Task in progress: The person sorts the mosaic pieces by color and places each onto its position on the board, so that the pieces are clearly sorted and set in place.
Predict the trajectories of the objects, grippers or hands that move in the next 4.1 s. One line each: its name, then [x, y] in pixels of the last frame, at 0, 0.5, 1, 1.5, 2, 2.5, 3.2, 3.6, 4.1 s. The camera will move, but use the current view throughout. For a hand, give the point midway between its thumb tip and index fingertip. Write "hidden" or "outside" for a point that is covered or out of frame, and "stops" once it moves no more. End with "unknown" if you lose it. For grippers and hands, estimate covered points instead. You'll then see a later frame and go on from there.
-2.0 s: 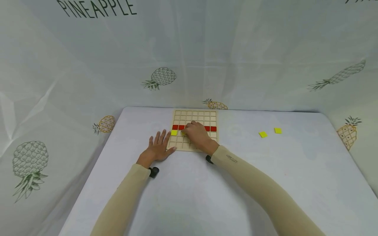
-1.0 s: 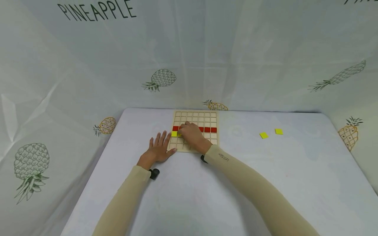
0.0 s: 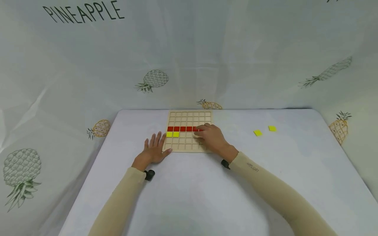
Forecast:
yellow square mosaic tile: [258, 132] [258, 132] [257, 133] [257, 133] [257, 133] [255, 133] [250, 134] [238, 132] [216, 131]
right hand: [196, 138] [219, 136] [241, 136] [255, 135] [259, 135] [258, 135] [254, 135] [242, 133] [219, 134]

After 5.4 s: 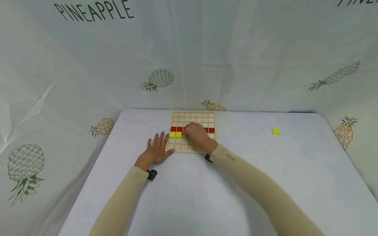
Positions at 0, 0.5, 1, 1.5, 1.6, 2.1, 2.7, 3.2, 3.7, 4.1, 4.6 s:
yellow square mosaic tile: [276, 131] [276, 131] [276, 131] [276, 131] [276, 131] [276, 131] [275, 131] [275, 132] [274, 132] [265, 130] [234, 130]
right hand: [185, 135] [183, 136] [188, 140] [209, 137] [214, 136] [238, 137] [266, 135] [277, 133] [279, 134] [268, 133] [237, 132]

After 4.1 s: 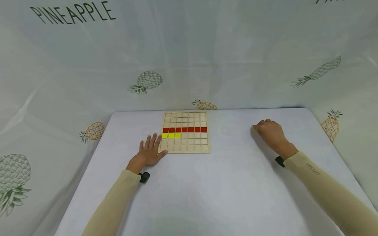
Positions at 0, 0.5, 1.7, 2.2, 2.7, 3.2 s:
yellow square mosaic tile: [255, 127] [225, 128] [183, 135] [182, 136] [183, 136] [185, 135]
right hand: [259, 130] [228, 131] [184, 137] [184, 138] [187, 142] [204, 141]

